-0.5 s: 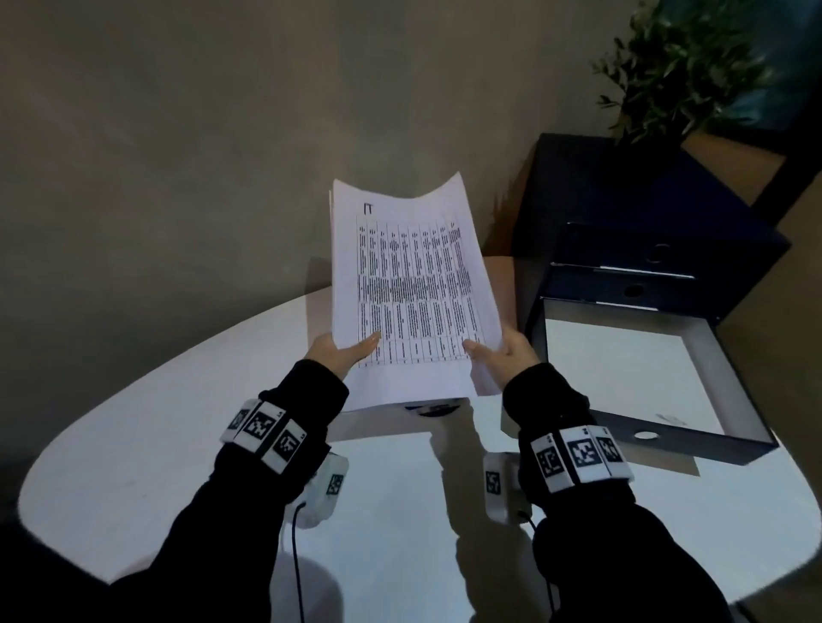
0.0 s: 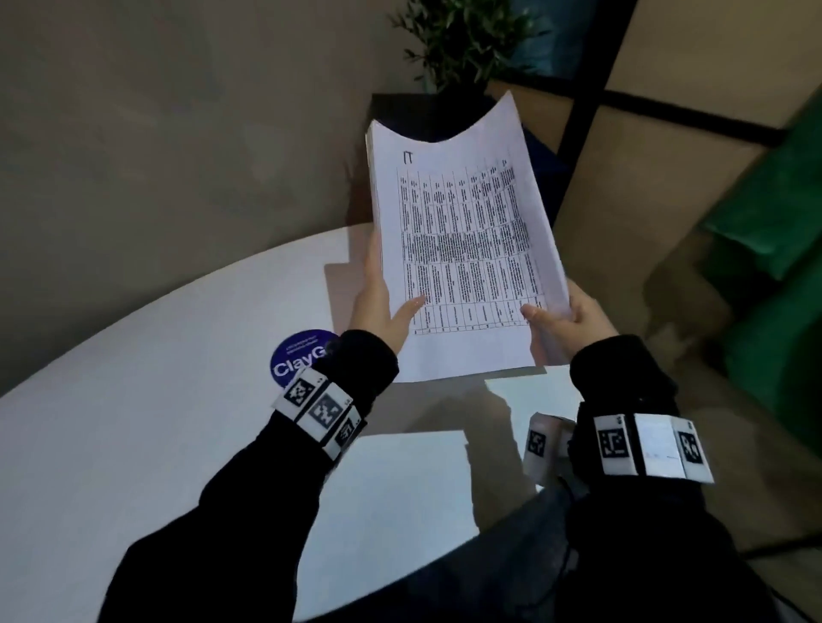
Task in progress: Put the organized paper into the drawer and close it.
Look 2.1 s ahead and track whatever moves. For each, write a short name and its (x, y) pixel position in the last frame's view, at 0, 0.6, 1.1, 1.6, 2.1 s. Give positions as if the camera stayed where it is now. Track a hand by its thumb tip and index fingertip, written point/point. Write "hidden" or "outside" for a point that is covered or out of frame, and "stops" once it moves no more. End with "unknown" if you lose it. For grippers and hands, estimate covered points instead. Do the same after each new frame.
stack of printed paper: (462, 251) (509, 332) (482, 280) (474, 284) (474, 285)
left hand: (420, 296)/(383, 232) (468, 351)/(441, 323) (428, 274)/(401, 279) (437, 296)/(419, 293) (460, 336)/(428, 310)
right hand: (524, 303)/(526, 277) (575, 368)/(580, 368) (540, 292)/(546, 287) (523, 313)/(529, 317) (522, 315)/(548, 301)

